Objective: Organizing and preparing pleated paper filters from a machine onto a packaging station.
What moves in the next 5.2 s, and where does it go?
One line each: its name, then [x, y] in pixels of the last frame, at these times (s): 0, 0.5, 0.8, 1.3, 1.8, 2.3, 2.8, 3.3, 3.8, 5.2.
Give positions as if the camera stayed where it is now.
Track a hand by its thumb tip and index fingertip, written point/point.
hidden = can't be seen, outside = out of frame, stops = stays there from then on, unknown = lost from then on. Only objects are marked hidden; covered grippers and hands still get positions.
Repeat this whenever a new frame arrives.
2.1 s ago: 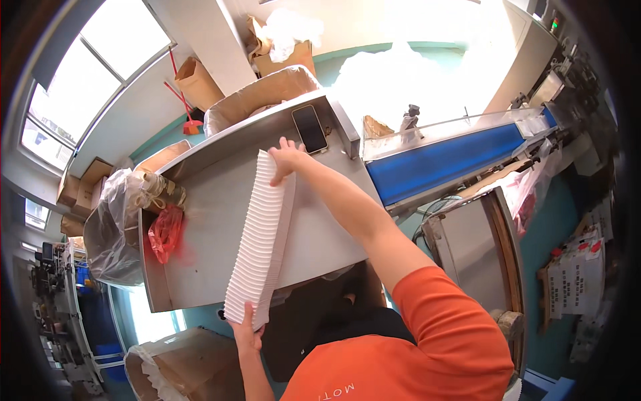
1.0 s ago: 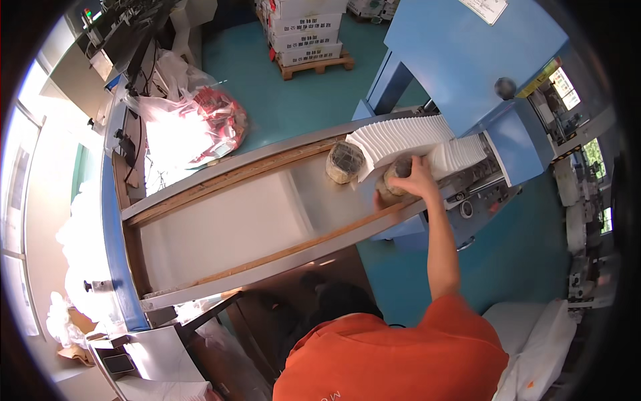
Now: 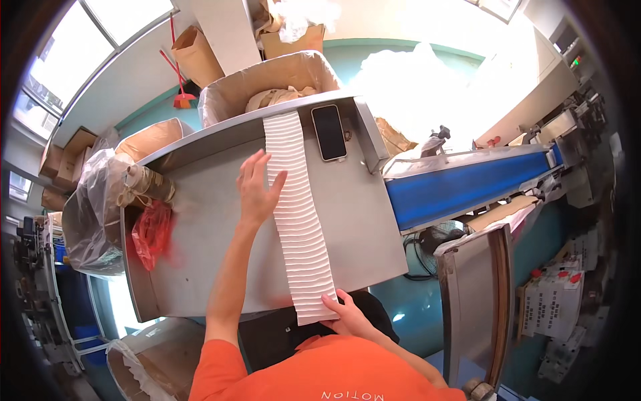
long stack of white paper filters: [299, 221] [309, 221] [301, 251] [300, 251] [299, 250] [297, 249] [302, 245] stops
folded white paper filter: hidden hidden hidden [417, 203] [527, 158] [527, 158] [527, 158] [527, 158] [527, 158] hidden
folded white paper filter: hidden hidden hidden hidden [417, 211] [514, 159] [514, 159] [514, 159] [514, 159] hidden
folded white paper filter: hidden hidden hidden hidden hidden [395, 225] [441, 187] stops
folded white paper filter: hidden hidden hidden hidden hidden hidden [408, 216] [542, 155] stops
folded white paper filter: hidden hidden hidden hidden hidden hidden hidden [417, 202] [529, 157] [529, 157]
folded white paper filter: hidden hidden hidden hidden hidden hidden hidden hidden [384, 218] [502, 172]
left hand: [281, 174]/[266, 157] [289, 147]/[264, 141] [218, 238]/[200, 257] [200, 274]/[179, 284] [203, 272]/[182, 283] [204, 271]/[183, 283] [208, 267]/[187, 278] [212, 263]/[189, 273] [215, 261]/[192, 271] [223, 256]/[198, 265]
right hand: [325, 297]/[334, 293] [353, 283]/[348, 279] [382, 242]/[395, 221] [400, 219]/[394, 218] [395, 226]/[387, 224] [396, 223]/[389, 223] [392, 229]/[384, 230] [392, 213]/[386, 216] [384, 215]/[381, 217] [395, 217]/[389, 218]

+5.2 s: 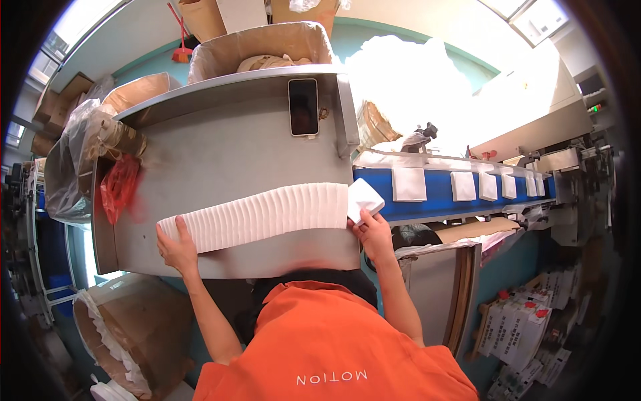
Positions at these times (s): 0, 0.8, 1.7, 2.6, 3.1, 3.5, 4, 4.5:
long stack of white paper filters: [255, 216] [259, 215] [259, 215] [259, 217] [264, 216] [263, 216] [267, 217] [281, 213]
folded white paper filter: [364, 198] [538, 181] [538, 181] [538, 181] [538, 181] [538, 181] hidden hidden
folded white paper filter: hidden [368, 198] [506, 182] [506, 182] [506, 182] [506, 182] [506, 182] hidden
folded white paper filter: hidden hidden [362, 204] [530, 194] stops
folded white paper filter: hidden hidden hidden [354, 211] [496, 197] stops
folded white paper filter: hidden hidden hidden hidden [353, 200] [462, 199] stops
folded white paper filter: hidden hidden hidden hidden hidden [356, 211] [420, 196] [420, 196]
folded white paper filter: hidden hidden hidden hidden hidden hidden [340, 202] [385, 183]
left hand: [178, 219]/[155, 225] [182, 216]/[159, 221] [190, 211]/[165, 213] [196, 207]/[171, 209] [202, 207]/[176, 206] [203, 205]/[177, 204] unknown
right hand: [360, 208]/[354, 207] [363, 207]/[355, 207] [355, 211]/[350, 209] [346, 213]/[337, 213] [343, 195]/[337, 196] [349, 212]/[338, 209] [334, 203]/[333, 205] [367, 194]/[357, 198]

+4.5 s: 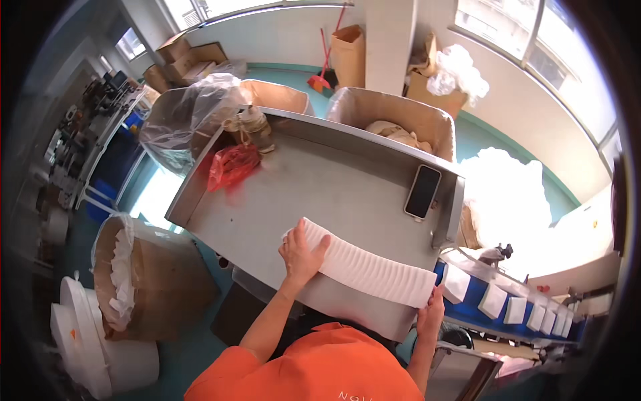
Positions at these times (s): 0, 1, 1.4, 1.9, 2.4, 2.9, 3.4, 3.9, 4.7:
long stack of white paper filters: [366, 271] [365, 263] [352, 265] [355, 265] [358, 266] [362, 267] [363, 267] [368, 269] [362, 267]
folded white paper filter: hidden hidden [417, 293] [532, 307] stops
folded white paper filter: hidden hidden hidden [413, 299] [516, 303] stops
folded white paper filter: hidden hidden hidden hidden [432, 295] [498, 292] stops
folded white paper filter: hidden hidden hidden hidden hidden [402, 294] [453, 284] stops
folded white paper filter: hidden hidden hidden hidden hidden hidden [406, 285] [433, 272] [433, 272]
left hand: [323, 239]/[297, 220] [316, 231]/[307, 224] [300, 230]/[298, 226] [317, 238]/[302, 215] [323, 242]/[309, 219] [328, 244]/[314, 220] [330, 246]/[317, 223] [331, 249]/[321, 224] [338, 254]/[325, 228]
right hand: [438, 286]/[428, 286] [431, 282]/[424, 279] [418, 299]/[414, 293] [406, 298]/[402, 292] [407, 293]/[401, 290] [406, 292]/[399, 289] [404, 285]/[398, 282] [414, 282]/[407, 281] [398, 285]/[404, 265]

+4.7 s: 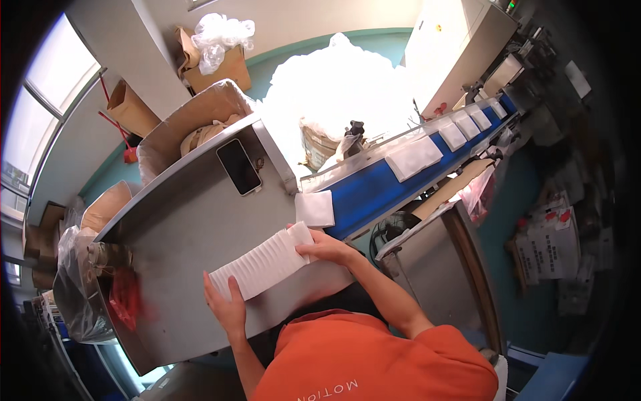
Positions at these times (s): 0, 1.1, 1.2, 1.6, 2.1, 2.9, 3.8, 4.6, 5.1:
long stack of white paper filters: [256, 268] [267, 264] [271, 260] [265, 263] [264, 264] [267, 265] [268, 263] [276, 262] [281, 258]
folded white paper filter: [302, 239] [367, 184] [367, 184] [367, 184] [367, 184] [367, 184] hidden hidden hidden
folded white paper filter: hidden [325, 223] [334, 203] [334, 203] [334, 203] [334, 203] hidden hidden hidden
folded white paper filter: hidden hidden hidden [318, 239] [363, 188] [363, 188] hidden hidden hidden
folded white paper filter: hidden hidden hidden hidden [313, 246] [401, 166] [401, 166] hidden hidden
folded white paper filter: hidden hidden hidden hidden hidden [316, 246] [361, 186] stops
folded white paper filter: hidden hidden hidden hidden hidden hidden [297, 247] [416, 152] [416, 152]
folded white paper filter: hidden hidden hidden hidden hidden hidden hidden [297, 247] [371, 179]
left hand: [230, 280]/[203, 273] [247, 280]/[211, 273] [251, 280]/[215, 271] [253, 280]/[212, 272] [258, 278]/[215, 269] [263, 279]/[221, 268] [270, 277]/[227, 265] [282, 276]/[238, 259] [284, 277]/[242, 258]
right hand: [297, 250]/[289, 227] [322, 232]/[317, 234] [319, 228]/[316, 230] [317, 243]/[314, 241] [315, 240]/[307, 245] [316, 246]/[310, 247] [308, 236]/[299, 243] [303, 241]/[304, 241] [307, 236]/[307, 236]

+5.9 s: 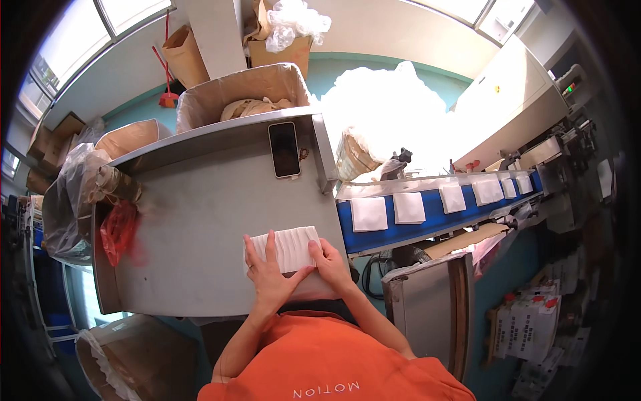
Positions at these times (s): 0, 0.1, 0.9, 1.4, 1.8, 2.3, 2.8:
long stack of white paper filters: [282, 251] [279, 250] [284, 251] [283, 251] [285, 252] [291, 251] [307, 252]
folded white paper filter: hidden [312, 249] [424, 202] [424, 202] [424, 202] [424, 202] hidden
folded white paper filter: hidden hidden [346, 224] [382, 211] stops
folded white paper filter: hidden hidden hidden [333, 242] [375, 215] stops
folded white paper filter: hidden hidden hidden hidden [317, 254] [377, 215] [377, 215]
folded white paper filter: hidden hidden hidden hidden hidden [318, 249] [354, 216]
left hand: [307, 268]/[269, 234] [303, 267]/[269, 234] [304, 263]/[278, 233] [308, 264]/[284, 234] [309, 265]/[288, 235] [315, 267]/[300, 237] [315, 266]/[295, 234]
right hand: [312, 246]/[312, 242] [315, 245]/[307, 246] [344, 236]/[335, 237] [336, 249]/[331, 248] [317, 249]/[309, 252] [316, 247]/[311, 246] [322, 243]/[320, 242]

